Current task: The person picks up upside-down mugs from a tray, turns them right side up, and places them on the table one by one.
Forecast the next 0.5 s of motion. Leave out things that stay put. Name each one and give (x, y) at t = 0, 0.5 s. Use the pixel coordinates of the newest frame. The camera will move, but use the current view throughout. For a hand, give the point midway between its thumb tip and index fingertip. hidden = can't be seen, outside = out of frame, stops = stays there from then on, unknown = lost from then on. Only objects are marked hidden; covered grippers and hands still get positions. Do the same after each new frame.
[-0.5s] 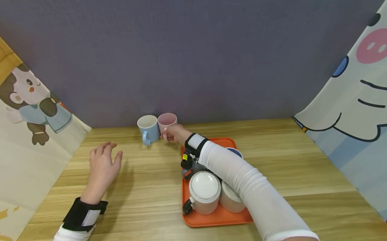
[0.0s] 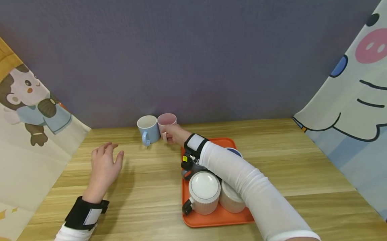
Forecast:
left hand: (119, 150) (128, 142)

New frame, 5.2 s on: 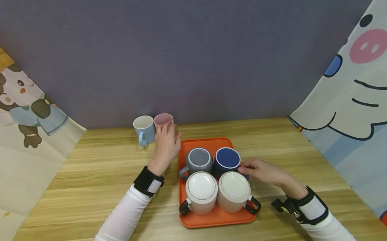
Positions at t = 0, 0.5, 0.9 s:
dark blue mug: (227, 162) (225, 158) (227, 154)
right hand: (241, 174) (240, 168) (241, 159)

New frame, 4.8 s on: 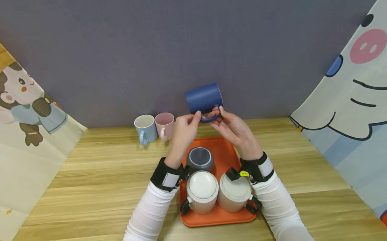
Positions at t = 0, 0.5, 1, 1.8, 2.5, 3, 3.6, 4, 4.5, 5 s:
dark blue mug: (204, 99) (201, 97) (201, 98) (203, 97) (201, 99) (198, 98) (190, 97) (187, 99) (185, 104) (183, 110)
left hand: (203, 116) (199, 112) (197, 111) (196, 110) (193, 110) (191, 109) (185, 108) (182, 108) (181, 112) (181, 117)
right hand: (221, 108) (215, 110) (211, 112) (210, 116) (209, 116) (212, 118) (225, 115) (232, 116) (243, 121) (248, 126)

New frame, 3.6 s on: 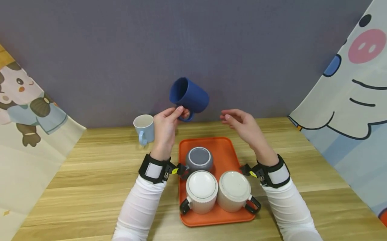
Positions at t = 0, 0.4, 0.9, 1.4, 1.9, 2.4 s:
dark blue mug: (190, 96) (187, 98) (185, 104) (183, 109) (183, 115) (183, 117)
left hand: (185, 107) (182, 107) (181, 112) (181, 117) (182, 120) (182, 123)
right hand: (225, 115) (232, 115) (243, 120) (249, 126) (257, 129) (259, 133)

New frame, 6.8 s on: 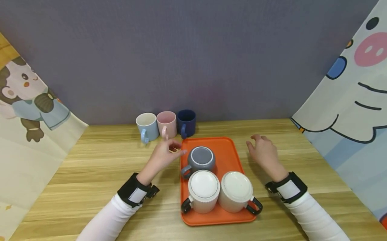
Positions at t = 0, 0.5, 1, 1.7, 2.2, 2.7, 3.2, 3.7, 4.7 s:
grey mug: (202, 160) (202, 160) (202, 160) (202, 159) (203, 159) (204, 158) (201, 150) (197, 133) (198, 116)
left hand: (185, 150) (190, 165) (190, 168) (192, 172) (193, 172) (193, 170) (193, 156) (191, 141) (190, 124)
right hand: (253, 140) (247, 139) (242, 138) (237, 140) (233, 139) (232, 135) (232, 130) (231, 129) (225, 126)

